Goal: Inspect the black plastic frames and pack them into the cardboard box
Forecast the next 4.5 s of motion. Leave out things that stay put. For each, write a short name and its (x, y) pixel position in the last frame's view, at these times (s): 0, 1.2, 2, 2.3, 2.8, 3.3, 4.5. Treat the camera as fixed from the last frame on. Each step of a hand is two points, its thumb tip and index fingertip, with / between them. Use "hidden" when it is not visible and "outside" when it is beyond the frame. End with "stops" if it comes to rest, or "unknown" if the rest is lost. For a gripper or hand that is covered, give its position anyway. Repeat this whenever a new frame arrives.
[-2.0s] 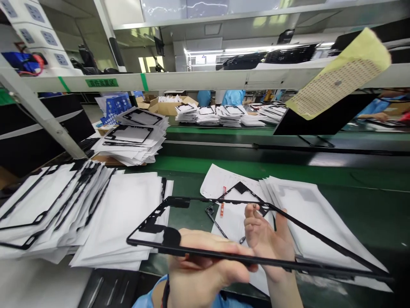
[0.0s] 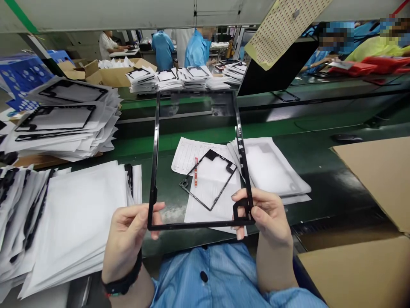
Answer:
black plastic frame: (199, 161) (207, 200) (204, 181) (198, 187) (202, 194) (203, 198) (87, 206)
left hand: (152, 209)/(162, 205) (138, 211)/(144, 220) (170, 227)/(177, 228) (172, 236)/(179, 234) (172, 250)/(180, 244) (168, 263)/(180, 250) (83, 227)/(80, 223)
right hand: (252, 210)/(234, 198) (267, 180)/(245, 197) (231, 217)/(219, 212) (232, 219)/(225, 221) (238, 227)/(229, 225) (247, 230)/(230, 223) unknown

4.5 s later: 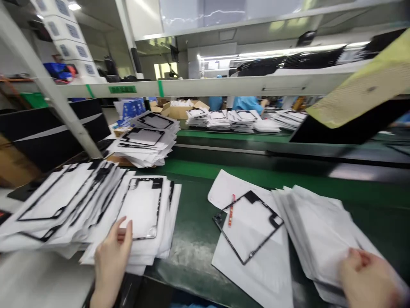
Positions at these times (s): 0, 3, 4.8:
black plastic frame: hidden (258, 244) (232, 270)
left hand: (135, 225)/(131, 220) (206, 218)/(200, 191) unknown

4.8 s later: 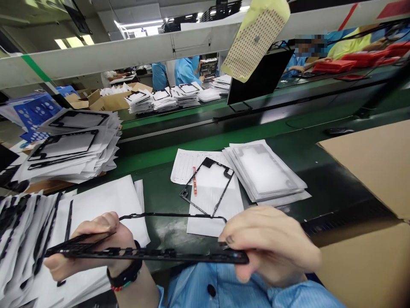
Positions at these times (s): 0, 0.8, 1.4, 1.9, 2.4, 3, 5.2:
black plastic frame: (151, 241) (184, 190) (199, 192) (200, 195) (180, 197) (140, 204) (80, 229)
white foam sleeve: (264, 169) (264, 169) (264, 169) (264, 169) (264, 169) (264, 169) (222, 178)
right hand: (241, 272)/(221, 246) (236, 180)/(227, 183) (275, 187)/(239, 179) (276, 189)/(234, 178) (257, 180)/(226, 170) (239, 185)/(236, 178) (223, 184)/(226, 186)

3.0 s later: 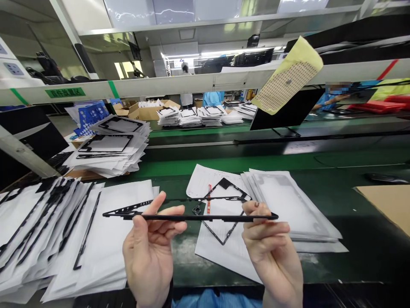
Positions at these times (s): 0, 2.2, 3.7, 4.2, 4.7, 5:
black plastic frame: (191, 210) (108, 222) hidden hidden hidden hidden
black plastic frame: hidden (255, 204) (258, 244) (249, 271) (229, 241) (219, 230)
white foam sleeve: (291, 204) (252, 204) (110, 232) stops
left hand: (144, 217)/(160, 198) (169, 220)/(169, 208) (139, 239)/(144, 206) (190, 282)/(213, 245) (162, 222)/(180, 201) (168, 203)/(186, 194)
right hand: (266, 215)/(265, 207) (243, 211)/(245, 214) (268, 242)/(276, 238) (243, 241)/(244, 242) (249, 241)/(250, 238) (260, 240)/(258, 228)

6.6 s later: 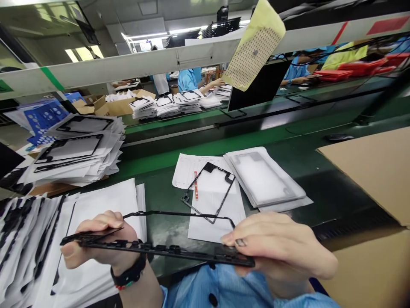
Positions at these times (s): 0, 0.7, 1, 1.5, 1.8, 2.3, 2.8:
black plastic frame: (160, 240) (176, 220) (178, 188) (189, 238) (209, 235) (187, 233) (177, 239)
left hand: (60, 248)/(107, 233) (116, 196)/(111, 193) (158, 200)/(158, 202) (144, 220)/(146, 219) (150, 234)/(148, 227) (134, 256)/(138, 244) (157, 259)/(170, 261)
right hand: (239, 266)/(234, 243) (226, 191)/(213, 206) (230, 178)/(223, 187) outside/(242, 235) (314, 292)/(257, 223) (270, 208)/(230, 196) (223, 194)/(213, 206)

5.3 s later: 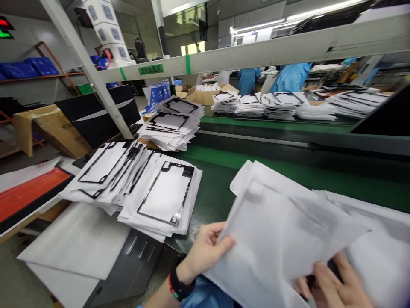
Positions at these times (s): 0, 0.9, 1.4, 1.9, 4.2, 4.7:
black plastic frame: (282, 248) (319, 291) outside (331, 298) (264, 251) (301, 225)
white foam sleeve: (285, 244) (164, 194) stops
left hand: (238, 238)/(240, 228) (196, 203)/(195, 177) unknown

